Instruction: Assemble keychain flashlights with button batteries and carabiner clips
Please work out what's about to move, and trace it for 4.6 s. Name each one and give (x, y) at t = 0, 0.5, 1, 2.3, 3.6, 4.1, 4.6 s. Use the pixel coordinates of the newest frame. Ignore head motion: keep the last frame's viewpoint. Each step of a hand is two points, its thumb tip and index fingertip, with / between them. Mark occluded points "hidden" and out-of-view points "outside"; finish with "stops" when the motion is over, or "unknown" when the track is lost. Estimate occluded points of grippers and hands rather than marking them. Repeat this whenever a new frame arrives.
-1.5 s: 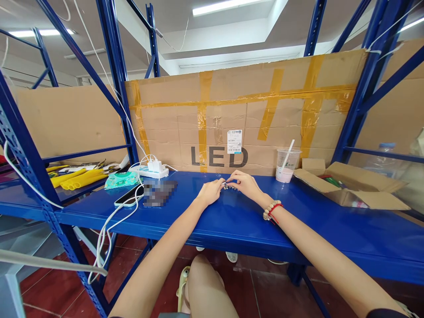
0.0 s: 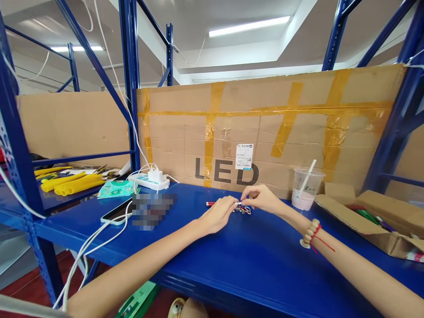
silver flashlight body: (237, 204) (237, 219) (235, 222) (226, 211) (231, 217) stops
left hand: (236, 204)/(239, 209) (237, 220)/(238, 226) (236, 223)/(240, 230) (233, 211)/(236, 213) (233, 219)/(233, 221) stops
right hand: (238, 203)/(242, 203) (240, 220)/(243, 223) (241, 222)/(246, 230) (237, 212)/(237, 213) (237, 217)/(238, 219) (237, 218)/(239, 220) (236, 218)/(239, 223)

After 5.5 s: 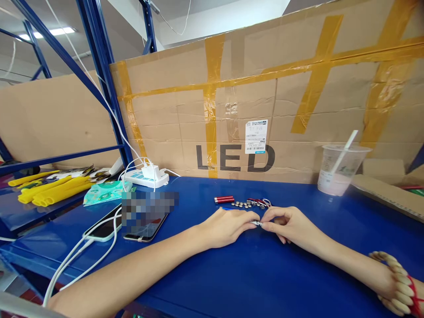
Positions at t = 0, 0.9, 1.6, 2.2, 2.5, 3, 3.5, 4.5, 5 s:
right hand: (258, 226)/(262, 228) (260, 219)/(264, 223) (258, 222)/(263, 226) (258, 227)/(264, 229) (259, 225)/(264, 227) (259, 221)/(264, 226) (260, 222)/(265, 225) (258, 218)/(261, 223) (257, 219)/(254, 219)

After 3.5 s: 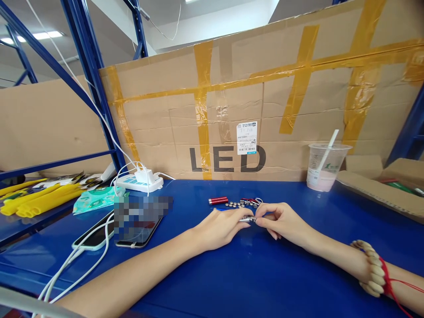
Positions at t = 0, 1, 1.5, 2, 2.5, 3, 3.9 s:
left hand: (247, 223)/(252, 218) (244, 221)/(251, 216) (245, 220)/(248, 216) (247, 223)/(250, 216) (246, 222)/(250, 215) (247, 224)/(251, 216) (247, 227)/(250, 230)
right hand: (251, 221)/(256, 224) (249, 217)/(253, 222) (248, 218)/(247, 218) (249, 216)/(251, 220) (249, 217)/(249, 220) (250, 220)/(248, 221) (253, 226)/(255, 228)

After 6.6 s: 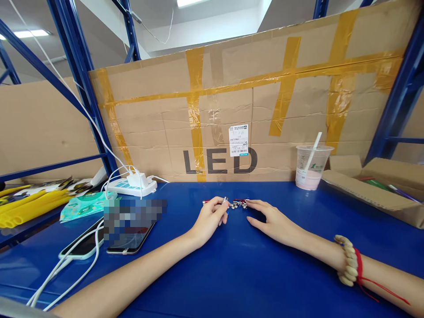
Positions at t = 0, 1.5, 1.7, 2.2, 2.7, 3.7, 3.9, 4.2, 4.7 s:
silver flashlight body: (223, 202) (223, 200) (223, 200) (227, 201) (223, 207) (225, 214) (227, 214) (229, 215) (236, 211)
red carabiner with end cap: (240, 201) (240, 201) (240, 201) (240, 201) (243, 207) (251, 228) (249, 228) (253, 226) (243, 208)
silver carabiner with end cap: hidden (249, 208) (249, 209) (248, 214) (245, 229) (241, 230) (241, 231) (243, 231) (246, 228)
left hand: (233, 199)/(231, 207) (227, 196)/(227, 211) (227, 196)/(227, 210) (231, 198)/(230, 210) (236, 204)/(232, 214) (244, 213)/(231, 220) (243, 215)/(232, 223) (245, 216)/(234, 222) (243, 213)/(241, 225)
right hand: (248, 216)/(243, 203) (254, 210)/(249, 214) (253, 211)/(251, 215) (253, 206)/(253, 209) (248, 213)/(249, 214) (242, 228)/(239, 228) (243, 227)/(242, 229) (243, 223)/(245, 231) (251, 210)/(242, 204)

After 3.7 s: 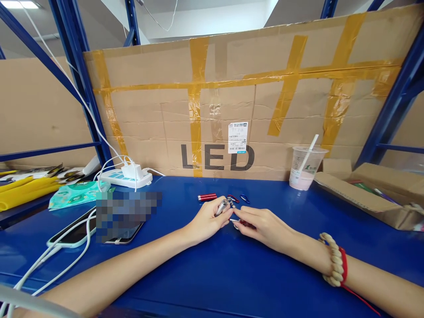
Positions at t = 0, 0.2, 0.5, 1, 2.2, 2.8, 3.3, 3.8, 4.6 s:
silver flashlight body: (221, 208) (223, 208) (225, 209) (232, 205) (217, 203) hidden hidden (187, 197) (187, 197)
blue flashlight body: hidden hidden (209, 206) (209, 206) (209, 206) (209, 206) (216, 209) (215, 197) (217, 205)
red carabiner with end cap: (245, 223) (244, 222) (247, 221) (239, 203) (232, 195) hidden hidden (193, 189) (193, 189)
left hand: (239, 208)/(226, 215) (238, 210)/(227, 217) (240, 211)/(228, 217) (238, 208)/(235, 219) (227, 197)/(229, 194) (191, 187)/(191, 188) (218, 204)/(215, 201) (218, 198)/(212, 201) (221, 205)/(216, 208)
right hand: (237, 223)/(233, 223) (238, 222)/(235, 223) (238, 217)/(238, 225) (246, 205)/(238, 200) (242, 206)/(233, 190) (240, 212)/(233, 210) (236, 222)/(234, 218) (242, 213)/(234, 213) (241, 214)/(242, 198)

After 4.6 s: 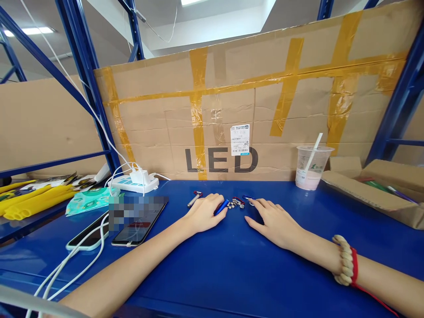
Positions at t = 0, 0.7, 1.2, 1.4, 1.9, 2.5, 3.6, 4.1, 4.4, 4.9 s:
blue flashlight body: (222, 207) (229, 209) (230, 208) (229, 208) (229, 214) (234, 213) hidden (234, 218) (229, 211) (223, 200)
left hand: (226, 207)/(221, 210) (232, 213)/(235, 216) (234, 212)/(238, 217) (235, 213)/(236, 216) (236, 218)/(232, 220) (236, 218)/(235, 221) (238, 220)/(232, 220) (239, 224)/(234, 221) (236, 212)/(230, 215) (228, 201)/(223, 209)
right hand: (246, 216)/(247, 200) (244, 217)/(240, 203) (243, 218)/(236, 211) (241, 220)/(236, 216) (242, 221)/(236, 219) (242, 220)/(241, 221) (245, 215)/(241, 214) (244, 222)/(237, 223) (243, 219)/(237, 210) (240, 226)/(233, 204)

